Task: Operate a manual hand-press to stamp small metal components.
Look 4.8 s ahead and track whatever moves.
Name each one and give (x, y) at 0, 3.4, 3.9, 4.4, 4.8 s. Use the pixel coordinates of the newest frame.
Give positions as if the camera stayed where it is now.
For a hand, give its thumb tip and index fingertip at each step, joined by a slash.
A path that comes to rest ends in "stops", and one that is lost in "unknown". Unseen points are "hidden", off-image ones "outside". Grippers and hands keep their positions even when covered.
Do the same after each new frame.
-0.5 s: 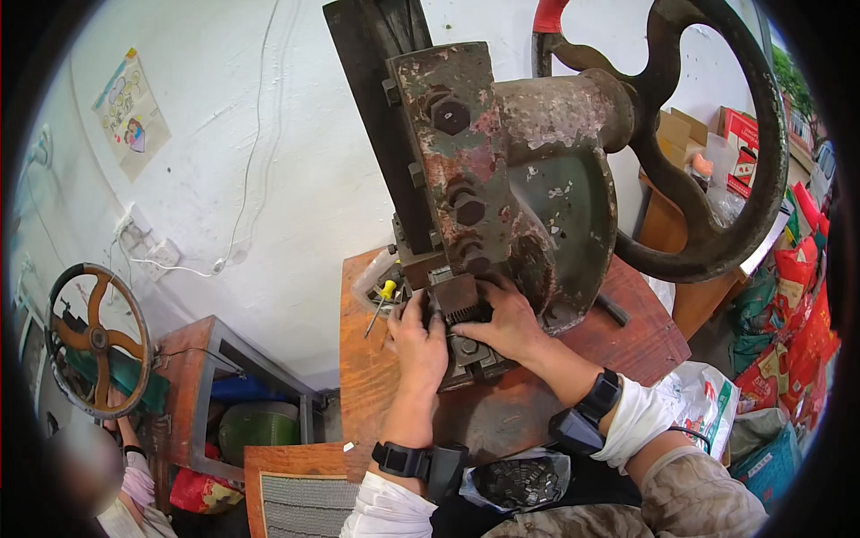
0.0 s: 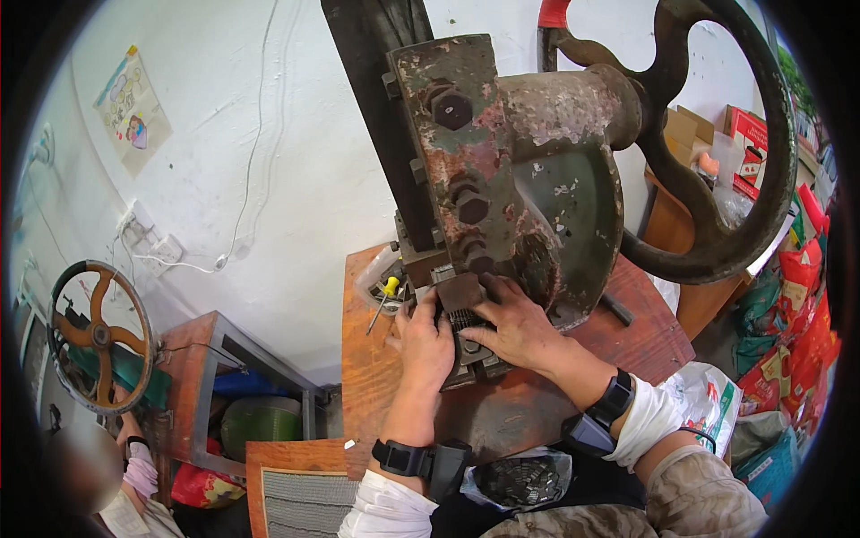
bunch of curved gray metal strips: (461, 319) (435, 316) (406, 372) (481, 421) (477, 424)
left hand: (444, 316)/(437, 290) (463, 320)/(428, 296) (419, 387)/(394, 371) (480, 442)/(453, 404) (481, 441)/(451, 395)
right hand: (469, 337)/(465, 300) outside (783, 165)/(769, 83) (541, 431)/(528, 395) (489, 436)/(470, 401)

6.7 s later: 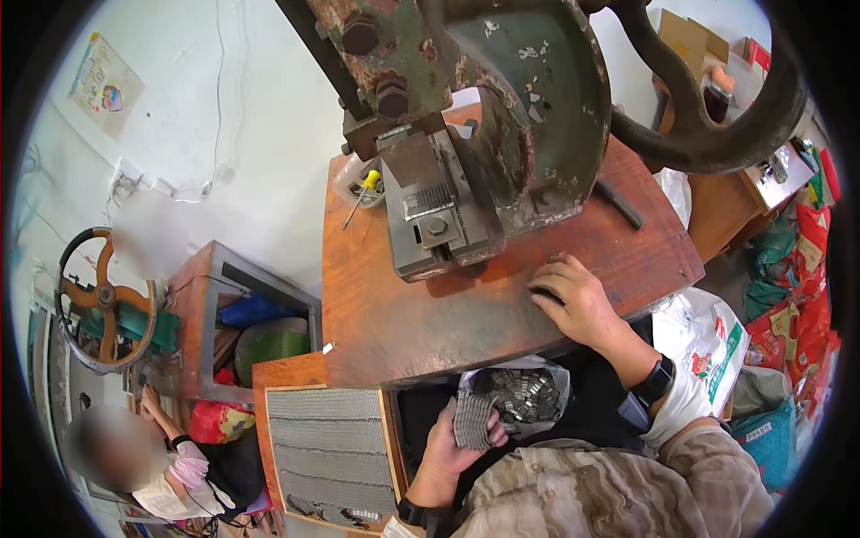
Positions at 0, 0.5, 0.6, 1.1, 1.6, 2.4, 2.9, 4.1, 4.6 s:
bunch of curved gray metal strips: (472, 418) (353, 505) (339, 519) stops
small dark stack of metal pieces: (546, 293) (562, 287) (559, 285) (573, 270) (577, 269) (577, 266) (572, 277) (568, 289) (567, 287)
left hand: (454, 396)/(493, 400) (374, 496)/(355, 493) (365, 527)/(345, 526) (359, 520)/(338, 516) (375, 529)/(341, 521) (357, 510)/(349, 523) (356, 515)/(346, 527) stops
right hand: (537, 300)/(538, 288) (555, 289)/(551, 278) (554, 286)/(550, 276) (568, 272)/(562, 263) (572, 267)/(565, 258) (572, 263)/(566, 254) (566, 273)/(560, 264) (562, 286)/(555, 278) (562, 284)/(556, 274)

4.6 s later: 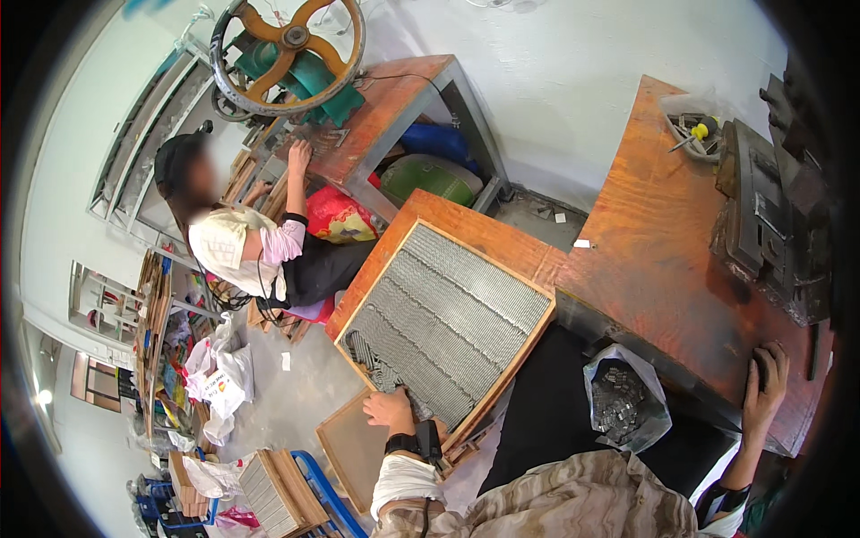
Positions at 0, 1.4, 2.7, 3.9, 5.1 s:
bunch of shiny curved metal strips: (419, 408) (383, 396) (710, 316) (704, 296) (697, 302)
small dark stack of metal pieces: (761, 371) (755, 370) hidden (732, 327) hidden
left hand: (401, 388)/(380, 397) (376, 385)/(379, 383) (672, 328)/(688, 283) (678, 310)/(686, 267) (678, 323)/(692, 279)
right hand: (760, 366)/(763, 354) (755, 366)/(760, 355) (697, 342)/(715, 284) (725, 343)/(738, 316) (705, 339)/(725, 295)

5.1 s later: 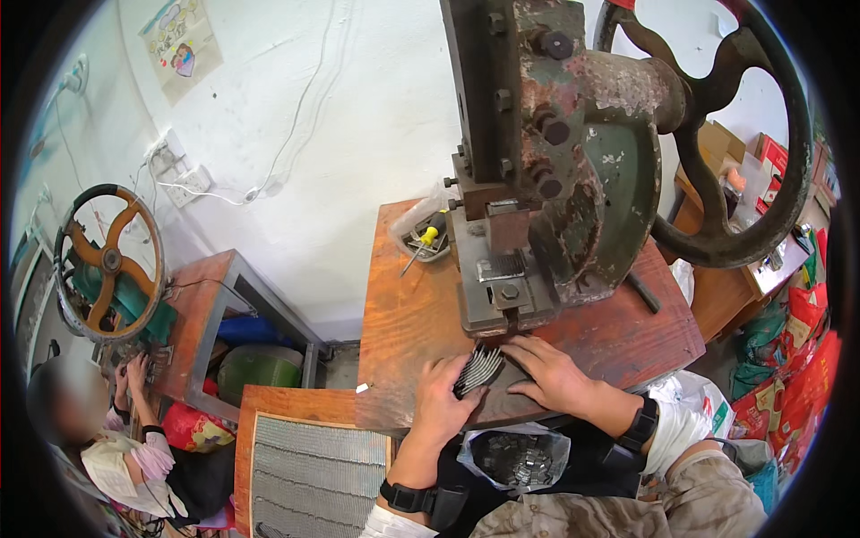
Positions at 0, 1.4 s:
bunch of shiny curved metal strips: (478, 370) (501, 366)
left hand: (482, 389)/(470, 354) (496, 389)/(485, 344)

